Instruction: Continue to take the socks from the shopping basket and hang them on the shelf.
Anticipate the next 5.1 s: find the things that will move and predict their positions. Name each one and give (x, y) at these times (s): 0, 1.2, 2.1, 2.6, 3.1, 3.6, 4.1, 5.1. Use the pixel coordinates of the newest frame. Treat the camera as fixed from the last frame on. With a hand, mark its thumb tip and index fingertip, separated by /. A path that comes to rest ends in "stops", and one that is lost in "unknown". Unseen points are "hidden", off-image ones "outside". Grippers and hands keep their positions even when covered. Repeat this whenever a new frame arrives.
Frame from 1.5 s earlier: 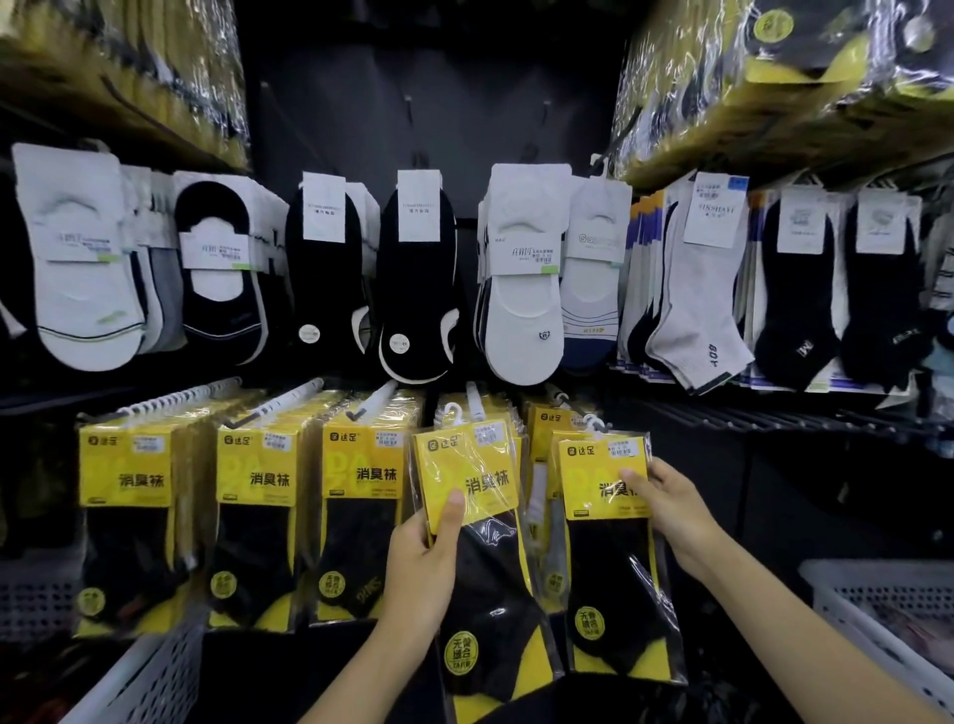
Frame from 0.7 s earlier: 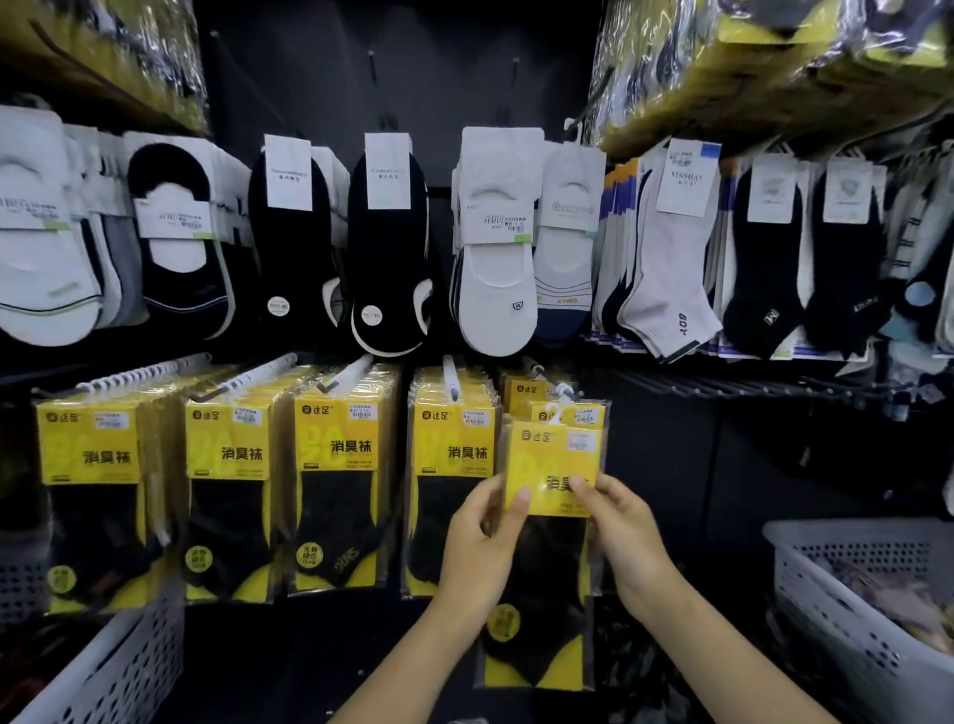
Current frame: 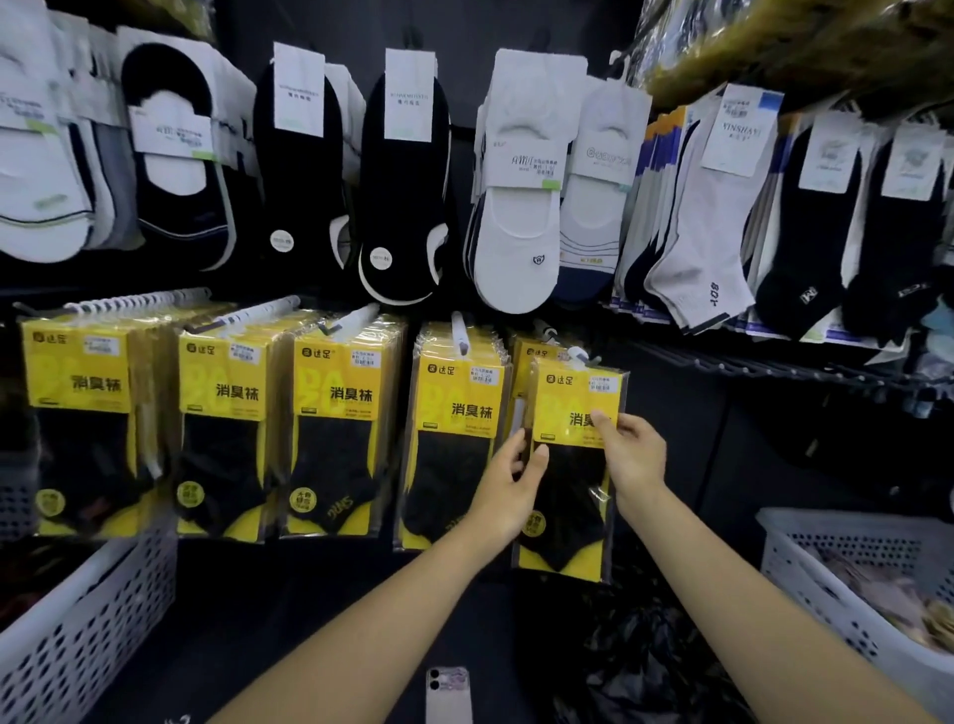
black sock pack: (569, 469) hidden (551, 454) (551, 454) (551, 454) (551, 454) hidden hidden
black sock pack with red logo: hidden outside outside (333, 660) (471, 644) (599, 506) (573, 460) (533, 455)
black sock pack: hidden hidden hidden hidden (397, 629) (451, 518) (463, 506) (592, 490)
black sock pack with red logo: hidden hidden hidden hidden (389, 523) (395, 437) (405, 434) (446, 514)
left hand: (546, 442)/(525, 421) outside outside (314, 639)/(308, 607) (423, 563)/(426, 572) (426, 440)/(401, 487) (439, 433)/(444, 449) (439, 437)/(412, 493)
right hand: (594, 408)/(601, 413) outside (433, 699)/(423, 708) (452, 637)/(480, 593) (497, 543)/(497, 530) (637, 432)/(625, 434) (611, 425)/(621, 438) (622, 399)/(610, 395)

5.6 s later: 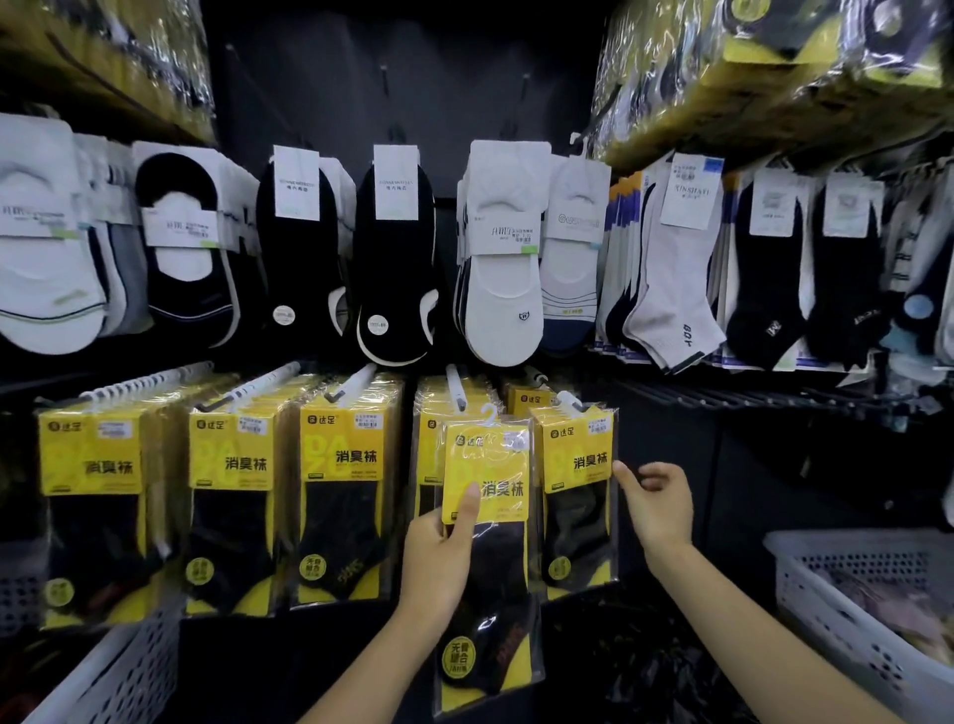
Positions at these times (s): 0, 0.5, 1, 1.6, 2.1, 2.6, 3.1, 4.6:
black sock pack with red logo: (489, 564) (601, 560) (570, 497) (554, 474) (537, 480) stops
left hand: (476, 485)/(449, 542) (558, 500)/(553, 482) (550, 490)/(522, 459) (548, 470)/(512, 443) outside/(443, 696) outside outside outside
right hand: (616, 459)/(636, 470) (632, 468)/(619, 477) (589, 437)/(586, 442) (574, 431)/(577, 436) (506, 677)/(515, 659) outside outside outside

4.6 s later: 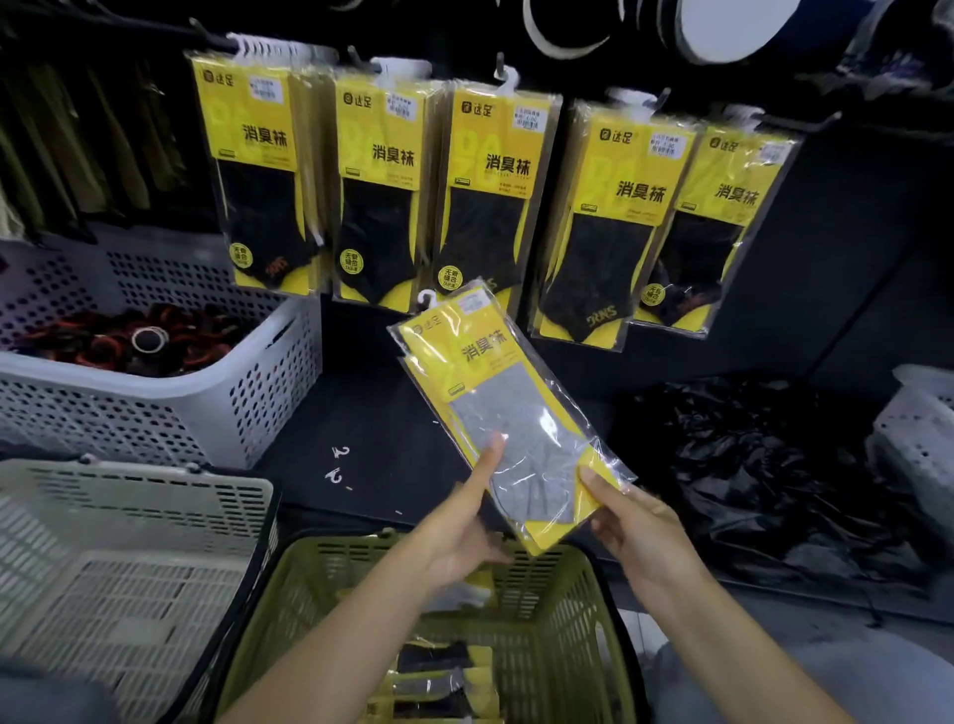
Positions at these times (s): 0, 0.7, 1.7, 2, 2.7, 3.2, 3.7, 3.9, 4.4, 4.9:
gray sock pack: (507, 415) (494, 441) (787, 284) (730, 267) (826, 170) (826, 170) hidden hidden hidden hidden
white sock pack with green logo: hidden hidden (622, 214) (633, 225) (702, 309) (795, 282) (729, 256) (747, 249) (747, 249) hidden
black sock pack with red logo: hidden hidden outside outside (655, 236) (601, 229) (630, 233) (655, 257) (757, 298) (724, 257)
left hand: (511, 442)/(510, 465) (477, 422)/(481, 417) (619, 106)/(623, 96) (626, 117)/(631, 114) (703, 214)/(686, 219) (602, 173)/(613, 169) (637, 183)/(653, 174) (664, 202)/(679, 194) (772, 241)/(742, 203) (746, 219)/(693, 178)
right hand: (575, 473)/(575, 480) (560, 449)/(567, 423) (837, 175)/(825, 169) (785, 198)/(781, 215) (777, 215)/(758, 217) (867, 156)/(849, 164) (809, 206)/(817, 227) (810, 181)/(772, 203) (847, 197)/(832, 195) (772, 183)/(759, 206)

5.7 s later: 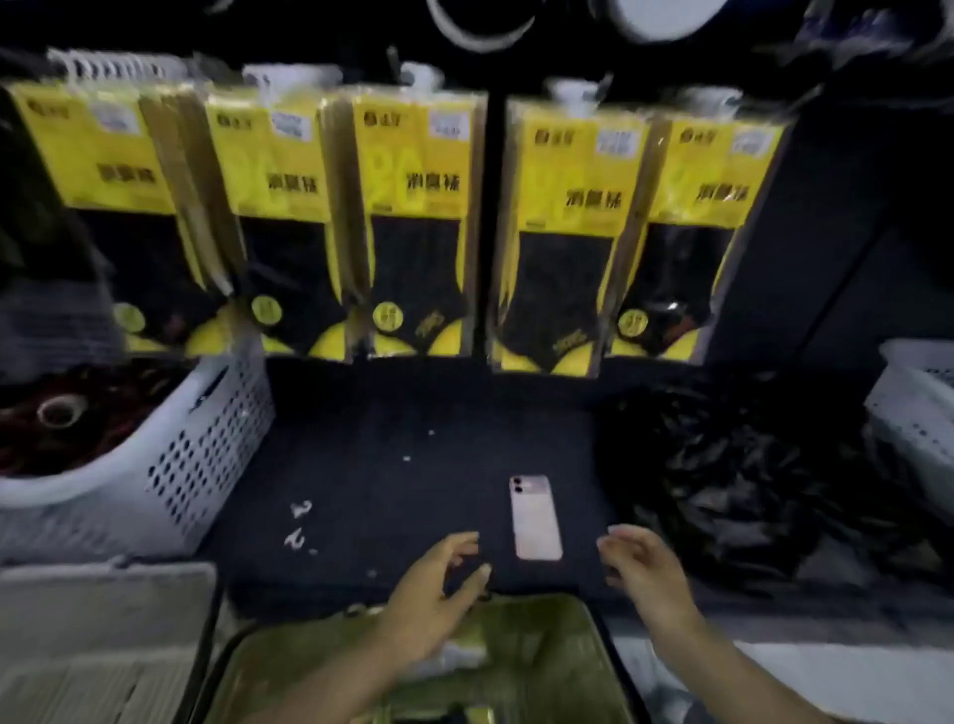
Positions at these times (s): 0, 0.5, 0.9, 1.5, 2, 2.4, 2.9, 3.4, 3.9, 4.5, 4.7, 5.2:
white sock pack: hidden outside outside outside (430, 496) (432, 518) (620, 472) (771, 316) (700, 270) (736, 228) stops
black sock pack with yellow logo: hidden hidden hidden hidden hidden hidden (527, 446) (545, 349) (576, 330) (675, 360) (758, 344) (707, 288)
gray sock pack: hidden hidden hidden hidden hidden hidden (495, 311) (487, 222) (499, 203) (578, 335) (567, 342) (571, 333)
left hand: (490, 562)/(487, 534) outside outside outside/(334, 697) (365, 506)/(385, 468) (437, 457)/(438, 425) (530, 328)/(564, 336) (526, 212)/(545, 226) (554, 197)/(564, 228) (614, 247)/(623, 256) (581, 237)/(598, 245) (576, 215)/(595, 220)
right hand: (602, 546)/(605, 538) outside outside (476, 701)/(473, 680) (555, 499)/(535, 481) (537, 437)/(555, 389) (644, 365)/(631, 345) (824, 230)/(802, 224) (748, 236)/(748, 239) (756, 246)/(736, 234) (843, 211)/(824, 203) (745, 163)/(730, 157)

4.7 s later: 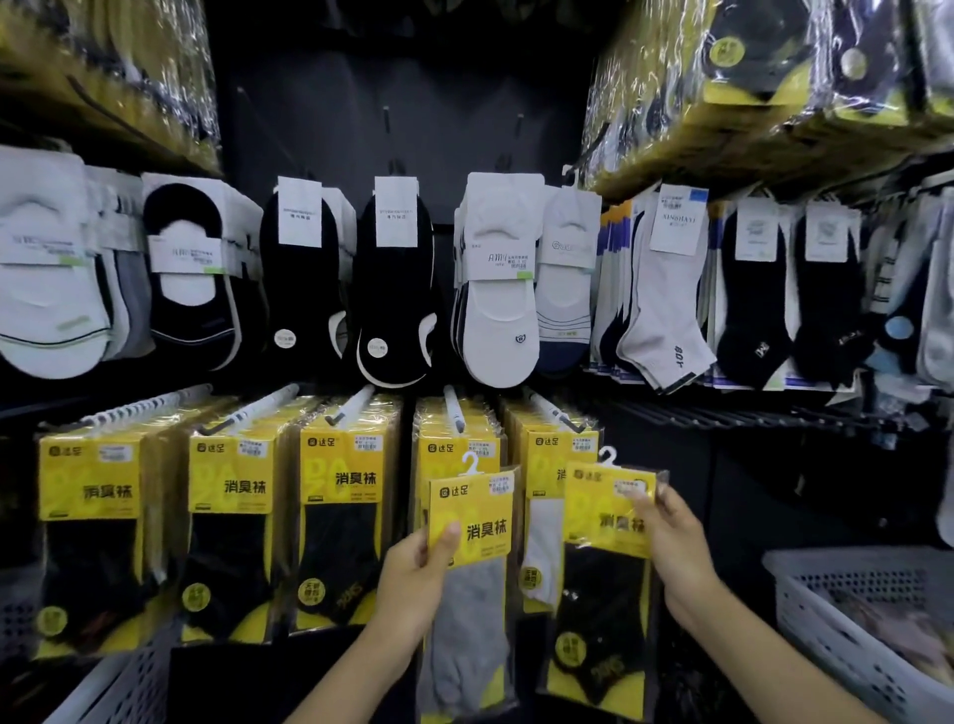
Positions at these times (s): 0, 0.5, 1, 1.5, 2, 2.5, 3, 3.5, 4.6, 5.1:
black sock pack with yellow logo: (604, 590) (569, 540) (602, 527) (564, 522) (564, 522) hidden hidden hidden hidden hidden
gray sock pack: (470, 597) (471, 588) (473, 585) (482, 600) (588, 574) (562, 528) (563, 503) stops
left hand: (459, 520)/(473, 523) (453, 506)/(466, 508) (454, 502)/(469, 507) (466, 516)/(479, 518) (560, 511)/(549, 489) (539, 494)/(522, 475) outside outside outside outside
right hand: (627, 488)/(616, 482) (568, 452)/(563, 444) (608, 444)/(599, 437) (602, 489)/(614, 500) (624, 484)/(611, 484) (579, 453)/(581, 458) outside outside outside outside

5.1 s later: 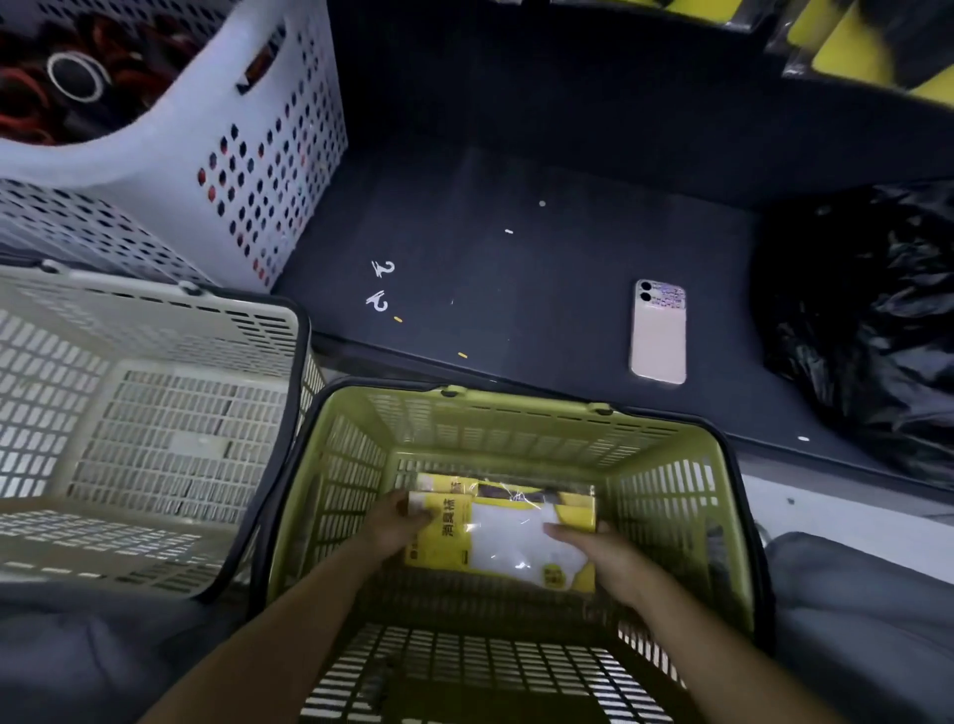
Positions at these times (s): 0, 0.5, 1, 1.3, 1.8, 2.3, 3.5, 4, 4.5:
white sock pack: (499, 540) (686, 407) outside hidden hidden hidden hidden hidden hidden
black sock pack: (507, 491) (701, 287) (765, 232) outside outside hidden hidden outside outside
left hand: (434, 512)/(429, 505) (487, 354)/(492, 339) outside/(927, 213) outside unknown
right hand: (540, 536)/(546, 530) (778, 400)/(725, 377) outside outside unknown

